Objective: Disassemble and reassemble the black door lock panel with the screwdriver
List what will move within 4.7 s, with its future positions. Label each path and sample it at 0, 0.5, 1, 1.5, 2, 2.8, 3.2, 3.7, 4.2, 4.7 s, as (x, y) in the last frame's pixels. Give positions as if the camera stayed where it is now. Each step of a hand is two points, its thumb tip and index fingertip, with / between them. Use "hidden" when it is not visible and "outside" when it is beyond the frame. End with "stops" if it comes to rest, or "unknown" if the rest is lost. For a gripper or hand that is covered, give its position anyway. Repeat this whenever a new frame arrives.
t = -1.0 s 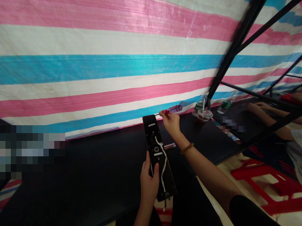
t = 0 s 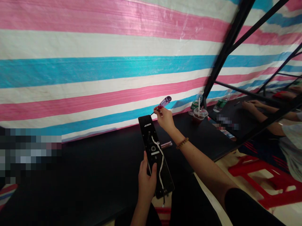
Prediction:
screwdriver with purple and red handle: (160, 107) (156, 107) (157, 106) (157, 105) (158, 106) (161, 109) (155, 107) (159, 107) (154, 102) (153, 100)
left hand: (154, 163)/(145, 151) (154, 162)/(145, 152) (150, 148)/(144, 139) (148, 134)/(150, 133) stops
right hand: (155, 111)/(152, 111) (151, 111)/(150, 114) (152, 111)/(150, 113) (152, 110)/(150, 112) (151, 110)/(150, 112) (153, 111)/(152, 113) (149, 111)/(148, 113) (151, 111)/(150, 113) (149, 108)/(149, 109) (150, 108)/(147, 108)

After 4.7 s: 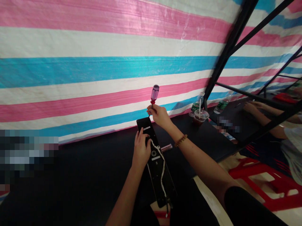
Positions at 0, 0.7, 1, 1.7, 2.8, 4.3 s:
screwdriver with purple and red handle: (153, 102) (160, 106) (161, 108) (160, 109) (171, 123) (177, 150)
left hand: (149, 139)/(150, 137) (149, 139)/(150, 137) (149, 139)/(150, 137) (149, 139)/(150, 137) (139, 140)/(140, 135) (34, 144)/(32, 143)
right hand: (150, 110)/(146, 110) (151, 110)/(151, 112) (152, 111)/(152, 113) (152, 112)/(150, 114) (162, 122)/(161, 124) (176, 152)/(177, 154)

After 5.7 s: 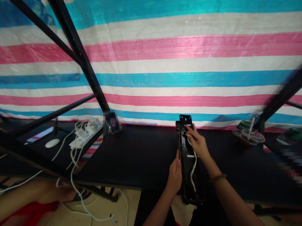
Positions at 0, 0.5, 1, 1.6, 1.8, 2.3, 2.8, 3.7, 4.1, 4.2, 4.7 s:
black door lock panel: (189, 163) (190, 161) (189, 161) (188, 158) stops
black back cover plate: (190, 153) (219, 160) (246, 168) (230, 161) (234, 161) stops
small metal bracket with round hub: hidden (188, 157) (188, 157) (187, 156) (188, 155) (169, 159) (168, 165) stops
white wrapped cable: (194, 164) (202, 161) stops
left hand: (179, 159)/(179, 150) (185, 163)/(184, 152) (186, 164)/(186, 154) (185, 156)/(185, 150) (186, 153)/(187, 149) (167, 158)/(166, 153) (166, 161)/(166, 158) (180, 131)/(180, 133) (180, 132)/(180, 132) (179, 132)/(180, 132) (175, 148)/(171, 144)

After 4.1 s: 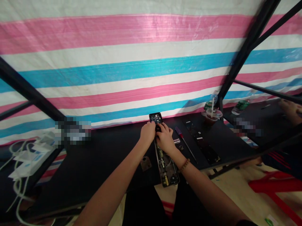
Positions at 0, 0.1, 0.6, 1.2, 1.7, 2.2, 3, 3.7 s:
white wrapped cable: (175, 148) (175, 148) (175, 148) (181, 147) (180, 147) (187, 144) (185, 138) (185, 138)
left hand: (153, 126)/(154, 126) (152, 127)/(154, 126) (150, 143)/(146, 140) (163, 155)/(157, 146) (161, 155)/(157, 146) (159, 154)/(154, 146) unknown
right hand: (157, 136)/(155, 137) (157, 135)/(155, 136) (151, 124)/(149, 127) (162, 125)/(160, 125) (164, 119)/(162, 118) (174, 122)/(172, 120) (166, 142)/(165, 138) (167, 142)/(166, 138)

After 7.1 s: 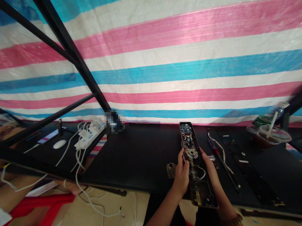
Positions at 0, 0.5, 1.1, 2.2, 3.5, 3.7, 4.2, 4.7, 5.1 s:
left hand: (187, 160)/(185, 149) (187, 159)/(185, 149) (185, 160)/(182, 148) (181, 160)/(181, 149) (157, 149)/(163, 145) (135, 133)/(137, 134) (121, 120)/(122, 119) (190, 163)/(187, 154) (188, 162)/(186, 154)

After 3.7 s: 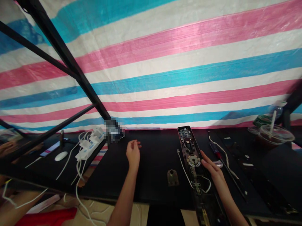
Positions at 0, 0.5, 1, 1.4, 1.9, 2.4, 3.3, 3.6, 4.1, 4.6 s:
left hand: (135, 141)/(137, 141) (121, 128)/(122, 127) (191, 169)/(188, 159) (189, 168)/(187, 160) (191, 171)/(186, 161) (195, 174)/(187, 160) (192, 171)/(185, 158) (190, 170)/(184, 158) (189, 170)/(183, 156) (188, 170)/(182, 155)
right hand: (202, 159)/(200, 152) (204, 161)/(203, 154) (203, 163)/(202, 152) (202, 163)/(202, 152) (202, 166)/(201, 153) (202, 166)/(202, 153) (200, 160)/(198, 151) (199, 160)/(197, 151) (203, 158)/(196, 149) (199, 155)/(194, 148)

